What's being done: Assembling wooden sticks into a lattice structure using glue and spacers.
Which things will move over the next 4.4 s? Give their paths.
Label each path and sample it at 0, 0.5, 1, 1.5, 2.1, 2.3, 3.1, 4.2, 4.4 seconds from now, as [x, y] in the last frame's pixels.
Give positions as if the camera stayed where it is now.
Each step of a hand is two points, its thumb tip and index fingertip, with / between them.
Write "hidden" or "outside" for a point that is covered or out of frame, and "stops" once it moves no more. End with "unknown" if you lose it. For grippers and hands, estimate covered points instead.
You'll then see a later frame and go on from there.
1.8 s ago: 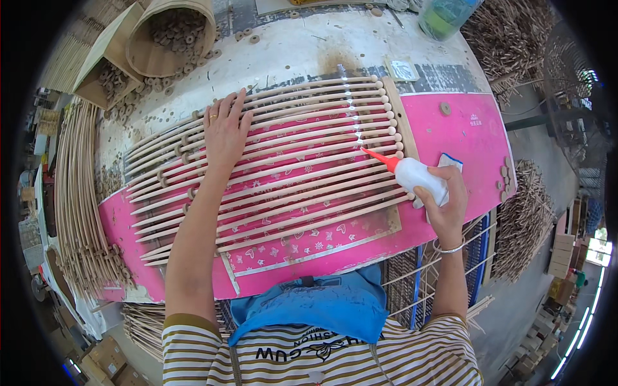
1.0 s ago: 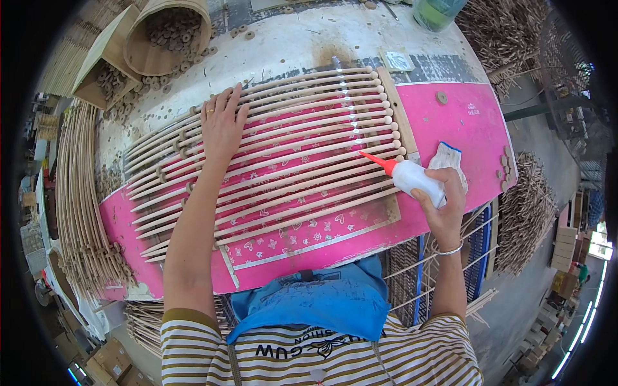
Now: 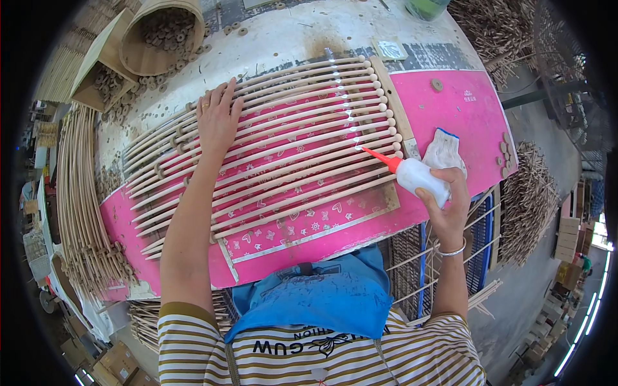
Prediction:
white glue bottle with red nozzle: [417, 179] [415, 184] [415, 192] [418, 204] [423, 213] [420, 215] [435, 83] [422, 84] [422, 84]
ball-tipped wooden stick with ring: [280, 215] [280, 215] [280, 215] [280, 215] [280, 215] [280, 215] [280, 215] [280, 215] [258, 215]
right hand: [415, 190]/[433, 174] [414, 196]/[430, 180] [414, 204]/[431, 188] [418, 216]/[435, 200] [421, 224]/[439, 208] [419, 227]/[437, 211] [435, 83]/[445, 78] [480, 162]/[484, 146] [423, 169]/[423, 155]

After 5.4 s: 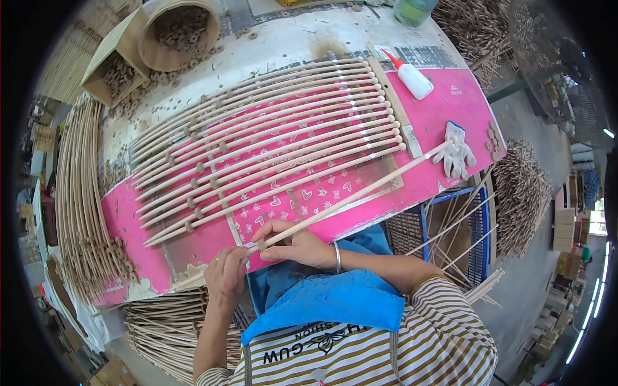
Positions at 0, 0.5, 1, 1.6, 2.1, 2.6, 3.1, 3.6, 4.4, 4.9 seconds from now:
ball-tipped wooden stick with ring: [319, 216] [284, 214] [288, 217] [291, 219] [289, 215] [284, 212] [282, 212] [280, 212] [284, 211] [281, 205]
ball-tipped wooden stick with ring: [275, 190] [275, 190] [275, 190] [275, 190] [275, 190] [275, 190] [275, 190] [275, 190] [275, 190] [282, 205]
left hand: [243, 258]/[241, 251] [203, 259]/[201, 259] [204, 255]/[203, 251] [214, 248]/[213, 242] [221, 243]/[220, 236] [221, 239]/[220, 231] [219, 237]/[218, 230] [215, 237]/[214, 232] [231, 220]/[232, 206] [229, 226]/[231, 213]
right hand: [261, 255]/[253, 239] [361, 172]/[350, 159] [379, 173]/[370, 164] [393, 177]/[381, 173] [392, 175]/[386, 181] [385, 182]/[387, 166] [383, 177]/[384, 165] [384, 176]/[384, 163] [386, 181]/[389, 166] [336, 201]/[327, 190]

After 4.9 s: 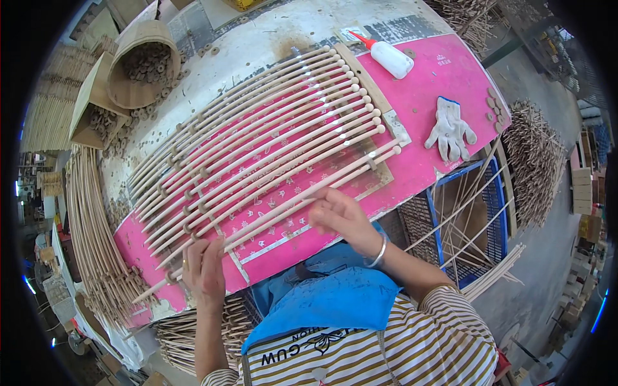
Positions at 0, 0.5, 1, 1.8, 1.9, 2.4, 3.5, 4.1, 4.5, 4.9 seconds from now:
ball-tipped wooden stick with ring: [275, 213] [278, 220] [287, 219] [302, 215] [298, 216] [294, 224] [298, 225] [298, 218] [296, 219] [288, 222]
left hand: [219, 249]/[217, 238] [218, 262]/[199, 241] [237, 256]/[231, 245] [280, 238]/[277, 230] [273, 242]/[271, 234] [265, 248]/[266, 234] [284, 240]/[287, 223] [285, 231]/[290, 214] [252, 213]/[249, 197] [241, 209]/[240, 200]
right hand: [315, 211]/[306, 199] [342, 176]/[330, 184] [356, 173]/[344, 180] [293, 232]/[283, 214] [311, 217]/[301, 200] [359, 185]/[352, 173] [376, 181]/[377, 183] [374, 180]/[381, 168] [381, 180]/[387, 168] [364, 185]/[366, 176]

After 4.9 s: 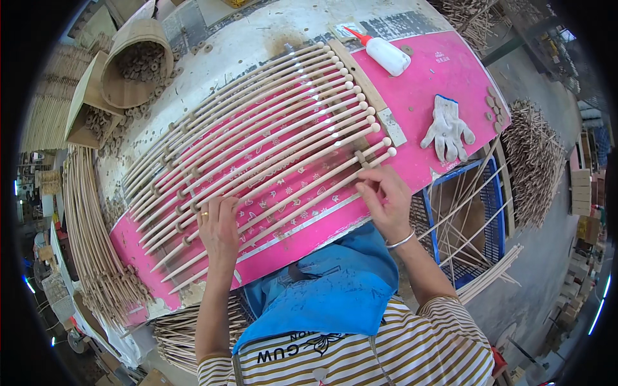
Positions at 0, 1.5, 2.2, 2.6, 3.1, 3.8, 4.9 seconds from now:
ball-tipped wooden stick with ring: [265, 181] [280, 211] [279, 208] [282, 207] [275, 198] [269, 196] [266, 189]
left hand: [235, 207]/[234, 198] [255, 230]/[246, 198] [237, 244]/[241, 227] [238, 242]/[241, 226] [250, 217]/[254, 202] [256, 204]/[261, 191] [229, 206]/[235, 186]
right hand: [359, 185]/[361, 176] [271, 220]/[261, 204] [335, 169]/[325, 155] [345, 168]/[337, 161] [373, 156]/[376, 133] [360, 149]/[353, 135] [316, 183]/[306, 175]

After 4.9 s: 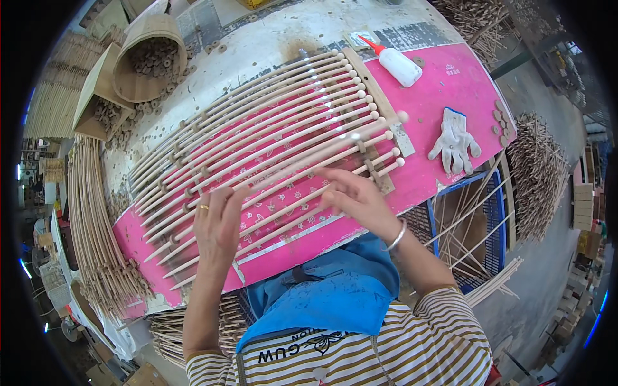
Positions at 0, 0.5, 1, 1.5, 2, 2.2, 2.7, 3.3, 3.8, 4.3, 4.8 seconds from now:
ball-tipped wooden stick with ring: [270, 179] [260, 201] [279, 196] [282, 202] [282, 206] [285, 210] [287, 209] [288, 195] [288, 194] [288, 194] [274, 202]
left hand: [238, 207]/[246, 188] [198, 246]/[187, 221] [266, 217]/[249, 176] [254, 229]/[249, 197] [255, 231]/[258, 213] [258, 231]/[264, 213] [269, 223]/[276, 206] [280, 205]/[289, 187] [281, 203]/[290, 185] [279, 203]/[288, 185] [258, 190]/[262, 171]
right hand: [326, 190]/[315, 181] [365, 143]/[346, 153] [281, 190]/[267, 190] [308, 183]/[300, 168] [336, 168]/[330, 158] [344, 174]/[340, 164] [389, 171]/[389, 178] [379, 169]/[378, 149] [372, 163]/[369, 149] [404, 153]/[403, 141] [418, 157]/[417, 148]

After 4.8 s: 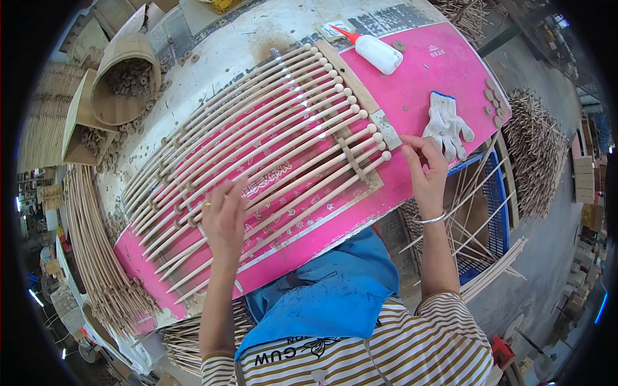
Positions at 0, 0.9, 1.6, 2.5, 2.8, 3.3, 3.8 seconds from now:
ball-tipped wooden stick with ring: [250, 176] [256, 187] [258, 200] [267, 213] [267, 213] [271, 215] [265, 203]
left hand: [242, 200]/[242, 181] [226, 219]/[235, 196] [229, 234]/[218, 222] [233, 251]/[232, 230] [233, 250]/[231, 231] [238, 246]/[238, 226] [243, 222]/[244, 205]
right hand: [404, 148]/[402, 138] [279, 197]/[266, 185] [261, 186]/[248, 198] [307, 172]/[301, 156] [310, 171]/[303, 156] [321, 171]/[319, 164] [357, 147]/[356, 160]

